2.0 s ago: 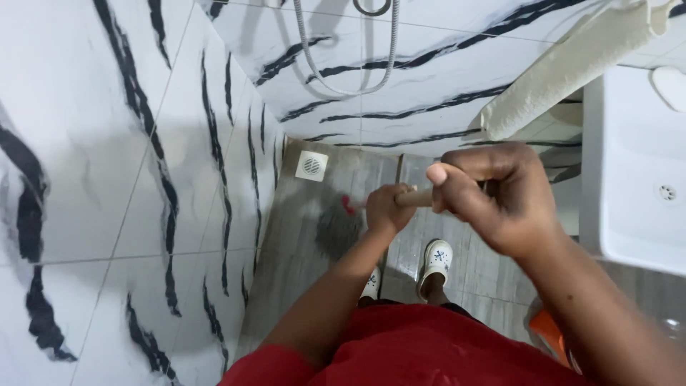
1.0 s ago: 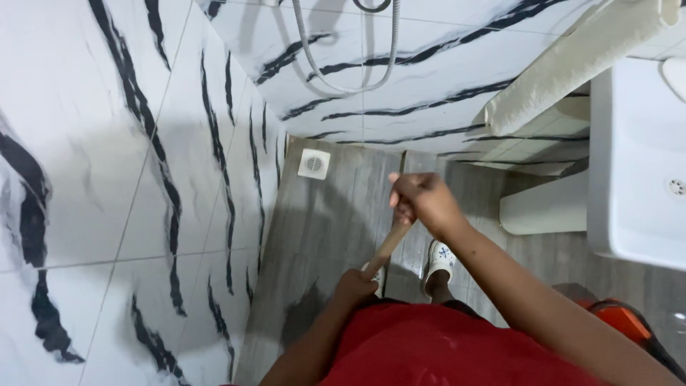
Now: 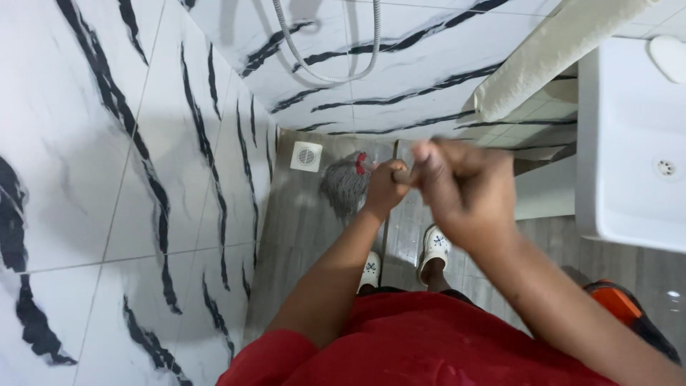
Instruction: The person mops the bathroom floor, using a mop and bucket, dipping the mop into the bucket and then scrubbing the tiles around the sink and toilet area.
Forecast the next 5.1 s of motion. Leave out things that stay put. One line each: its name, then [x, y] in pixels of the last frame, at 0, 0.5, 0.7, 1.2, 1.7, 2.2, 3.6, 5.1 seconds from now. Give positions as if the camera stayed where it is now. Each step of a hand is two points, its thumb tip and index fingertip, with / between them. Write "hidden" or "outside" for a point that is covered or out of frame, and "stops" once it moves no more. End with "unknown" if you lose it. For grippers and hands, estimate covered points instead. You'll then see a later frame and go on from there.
wooden-handled mop with grey string head: [401, 176] [398, 190] [375, 230] [373, 217] [394, 173] [385, 207] [411, 162] [406, 174]
left hand: [413, 174]/[404, 178] [409, 201]/[392, 205] [384, 240]/[374, 247] [381, 223]/[373, 226] [402, 172]/[396, 174] [391, 219]/[380, 218] [418, 169]/[411, 168] [417, 172]/[407, 174]
right hand: [418, 147]/[411, 176] [452, 39]/[441, 96] [403, 108]/[402, 146] [382, 146]/[406, 185] [429, 111]/[427, 162] [438, 81]/[429, 125] [467, 39]/[458, 96] [437, 142]/[437, 184]

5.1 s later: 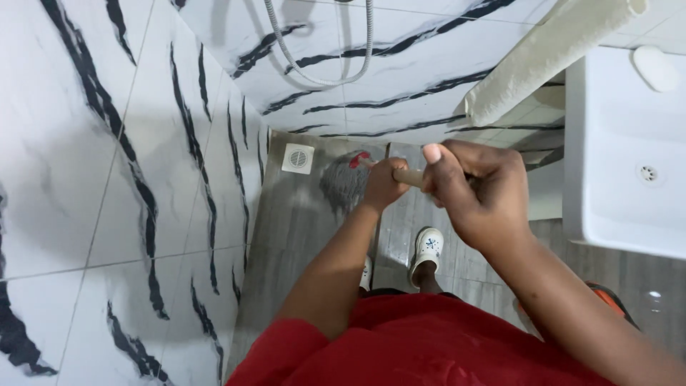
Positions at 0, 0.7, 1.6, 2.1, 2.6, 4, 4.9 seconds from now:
wooden-handled mop with grey string head: [403, 176] [375, 256] [392, 197] [411, 160] [379, 245] [404, 164] [380, 223]
left hand: [414, 174]/[404, 176] [377, 269]/[370, 267] [398, 179]/[393, 190] [412, 171]/[406, 171] [382, 258]/[371, 264] [405, 178]/[392, 173] [381, 225]/[378, 222]
right hand: [434, 145]/[434, 186] [407, 158]/[404, 185] [425, 196]/[435, 223] [477, 47]/[462, 101] [411, 143]/[412, 174] [461, 18]/[457, 77] [401, 156]/[420, 194]

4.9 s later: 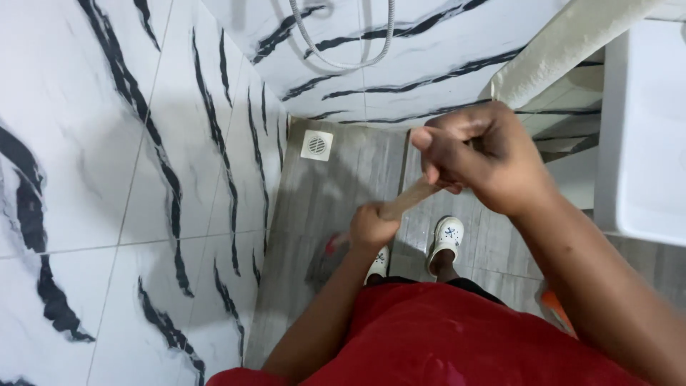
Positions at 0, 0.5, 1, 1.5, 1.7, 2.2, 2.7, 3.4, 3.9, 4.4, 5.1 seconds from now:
wooden-handled mop with grey string head: [392, 209] [425, 140] [404, 202] [381, 248] [395, 215] [413, 160] [406, 162] [384, 224] [404, 174] [398, 148] [379, 246]
left hand: [394, 212]/[391, 209] [433, 146]/[422, 141] [410, 212]/[398, 219] [388, 259]/[376, 260] [399, 221]/[393, 221] [420, 158]/[410, 159] [411, 173]/[399, 174] [390, 229]/[379, 235] [414, 167]/[407, 172] [407, 158]/[396, 163] [384, 260]/[373, 262]
right hand: [415, 137]/[434, 178] [460, 76]/[463, 128] [446, 76]/[443, 119] [396, 161]/[406, 192] [428, 134]/[446, 172] [442, 116]/[451, 157] outside/[447, 56] [400, 145]/[417, 178] [424, 162]/[434, 197] outside/[422, 53] [398, 157]/[407, 189]

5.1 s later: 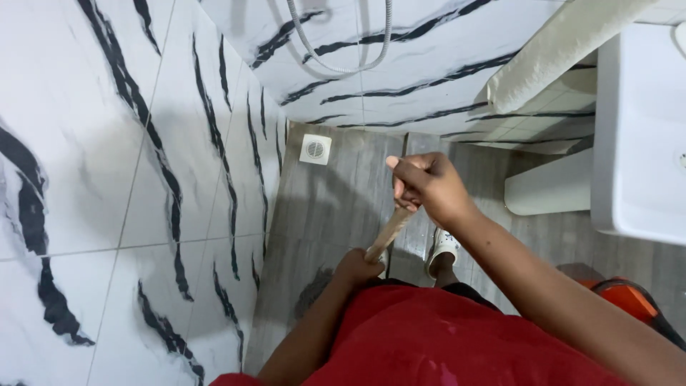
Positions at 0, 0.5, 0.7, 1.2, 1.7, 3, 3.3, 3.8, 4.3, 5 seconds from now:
wooden-handled mop with grey string head: [375, 251] [381, 190] [388, 164] [393, 163] [368, 262] [521, 165] [380, 166] [348, 114] [443, 151] [403, 167]
left hand: [381, 265]/[370, 267] [391, 193]/[386, 187] [402, 164]/[390, 167] [400, 173]/[393, 173] [374, 269]/[370, 271] [487, 190]/[483, 185] [363, 181]/[361, 180] [342, 138]/[340, 138] [429, 180]/[419, 177] [377, 188]/[379, 184]
right hand: [392, 161]/[402, 194] [400, 156]/[426, 196] [401, 131]/[421, 178] [444, 10]/[440, 70] [392, 178]/[400, 209] outside [511, 168]/[474, 181] [453, 90]/[415, 118] [599, 174]/[537, 191] [548, 194]/[506, 205]

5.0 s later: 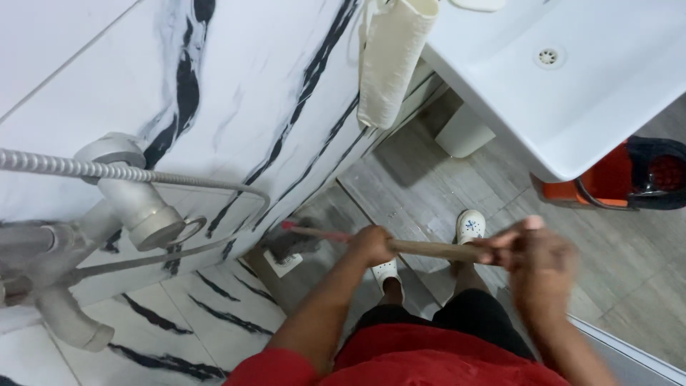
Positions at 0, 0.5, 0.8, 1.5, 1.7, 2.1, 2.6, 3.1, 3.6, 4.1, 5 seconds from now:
wooden-handled mop with grey string head: [397, 246] [344, 267] [383, 248] [420, 232] [388, 243] [325, 264] [403, 245] [444, 225] [346, 265] [380, 243] [418, 231]
left hand: [392, 253]/[390, 245] [341, 260]/[340, 261] [388, 244]/[383, 243] [416, 241]/[412, 237] [383, 248]/[381, 239] [322, 261]/[319, 261] [406, 231]/[392, 237] [431, 230]/[427, 226] [349, 262]/[343, 256] [387, 228]/[377, 233] [412, 234]/[408, 226]
right hand: [526, 224]/[502, 253] [404, 258]/[403, 294] [474, 267]/[461, 303] [579, 219]/[534, 248] [507, 218]/[478, 244] [364, 266]/[370, 294] [482, 271]/[473, 294] [632, 199]/[579, 223] [423, 231]/[408, 252] [457, 234]/[453, 264] [552, 187]/[529, 212]

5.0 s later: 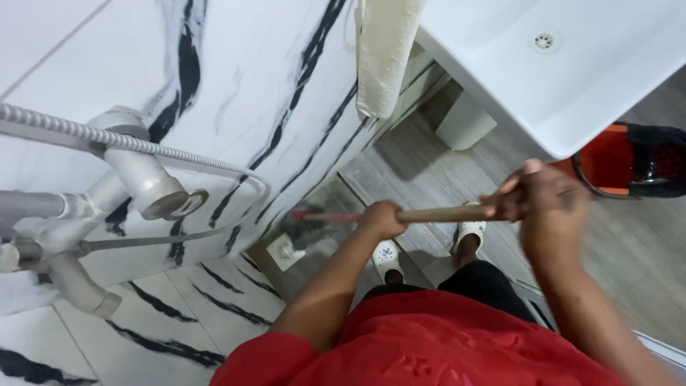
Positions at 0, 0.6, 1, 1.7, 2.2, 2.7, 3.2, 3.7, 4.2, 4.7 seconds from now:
wooden-handled mop with grey string head: [407, 217] [337, 241] [398, 207] [358, 230] [331, 230] [408, 203] [404, 211] [329, 245] [406, 212] [415, 203]
left hand: [404, 224]/[400, 216] [345, 236]/[340, 235] [407, 205]/[402, 204] [363, 236]/[358, 228] [346, 224]/[340, 227] [420, 200]/[409, 204] [401, 221]/[397, 213] [338, 244]/[332, 245] [417, 211]/[409, 209] [418, 214]/[416, 206]
right hand: [526, 163]/[506, 189] [373, 216]/[381, 248] [473, 192]/[465, 226] [436, 179]/[424, 205] [367, 212]/[373, 249] [505, 174]/[480, 206] [527, 157]/[499, 189] [361, 234]/[372, 267] [484, 210]/[478, 240] [542, 144]/[523, 182]

